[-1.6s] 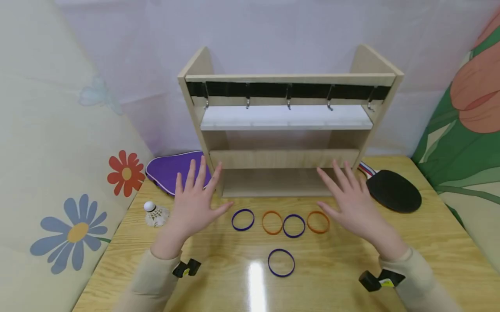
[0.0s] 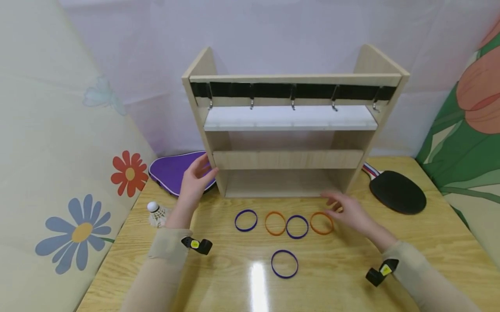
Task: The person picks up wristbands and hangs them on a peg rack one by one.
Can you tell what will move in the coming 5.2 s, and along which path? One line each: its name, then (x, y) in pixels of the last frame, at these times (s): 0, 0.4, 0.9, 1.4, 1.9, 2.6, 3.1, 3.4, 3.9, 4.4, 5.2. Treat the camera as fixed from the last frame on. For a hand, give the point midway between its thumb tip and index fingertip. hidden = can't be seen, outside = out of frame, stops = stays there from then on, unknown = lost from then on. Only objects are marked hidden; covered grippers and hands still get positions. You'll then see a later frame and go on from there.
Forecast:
orange wristband: (321, 223) (321, 223) (321, 223) (321, 223) (323, 224) (320, 210) (298, 194) (288, 186) (276, 164) (259, 144) (228, 123)
right hand: (306, 203) (307, 207) (307, 214) (309, 215) (310, 213) (305, 200) (292, 188) (285, 181) (272, 162) (258, 142) (229, 127)

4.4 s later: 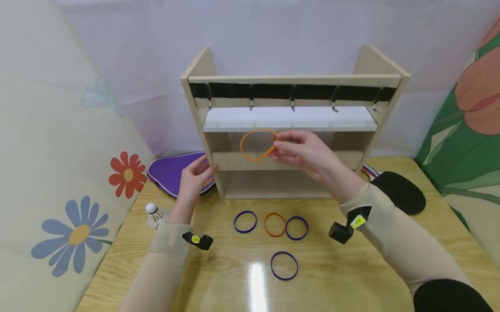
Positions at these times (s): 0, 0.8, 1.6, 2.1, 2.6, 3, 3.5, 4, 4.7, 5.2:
orange wristband: (259, 145) (228, 124) (220, 117) (217, 120) stops
right hand: (258, 143) (228, 127) (216, 125) (214, 128) (216, 133) (229, 142) (248, 157) (264, 176) (282, 198) (286, 207)

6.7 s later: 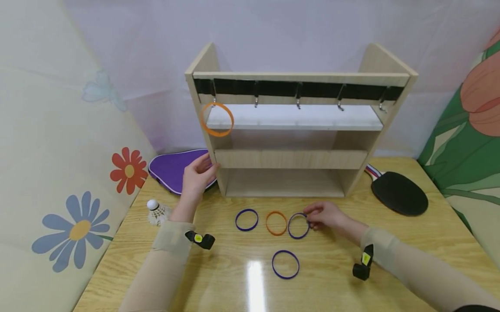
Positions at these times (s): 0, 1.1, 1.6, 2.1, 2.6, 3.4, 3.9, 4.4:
blue wristband: (298, 226) (297, 198) (297, 187) (294, 178) (288, 166) (284, 134) (270, 122) (261, 114)
right hand: (288, 215) (290, 190) (291, 181) (288, 172) (284, 161) (279, 138) (268, 130) (259, 124)

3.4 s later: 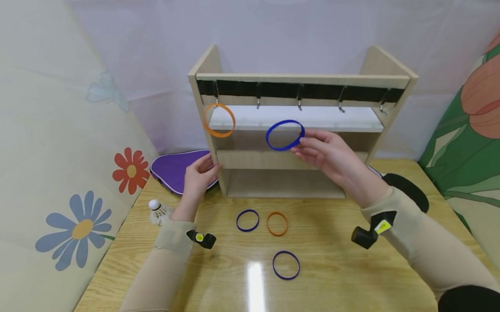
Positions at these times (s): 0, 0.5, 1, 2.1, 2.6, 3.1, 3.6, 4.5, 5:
blue wristband: (285, 135) (272, 123) (263, 115) (259, 119) stops
right hand: (281, 138) (269, 131) (261, 125) (258, 133) (262, 149) (263, 169) (266, 188) (270, 207) (270, 213)

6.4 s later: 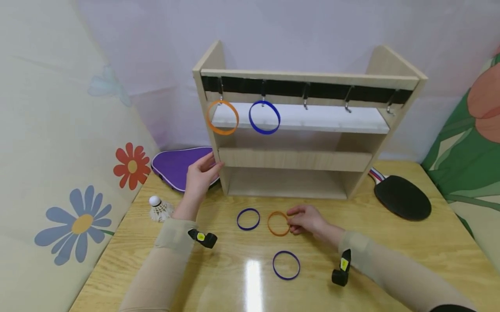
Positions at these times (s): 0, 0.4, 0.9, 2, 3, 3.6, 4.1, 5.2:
orange wristband: (279, 224) (282, 225) (286, 217) (294, 188) (306, 168) (308, 157) (313, 144) (307, 120)
right hand: (271, 217) (273, 216) (277, 208) (288, 182) (300, 162) (302, 153) (307, 140) (302, 121)

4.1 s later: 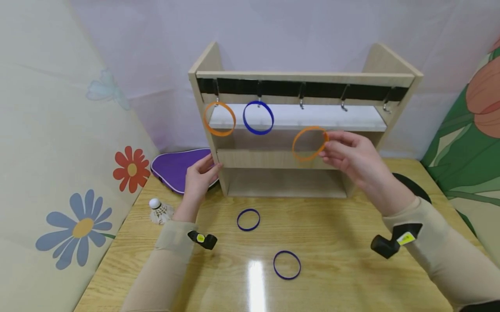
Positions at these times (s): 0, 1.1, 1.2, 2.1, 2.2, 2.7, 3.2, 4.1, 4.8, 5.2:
orange wristband: (310, 144) (304, 119) (303, 118) (300, 121) stops
right hand: (304, 139) (298, 120) (298, 119) (293, 125) (293, 127) (293, 151) (293, 173) (288, 198) (282, 216) (279, 226)

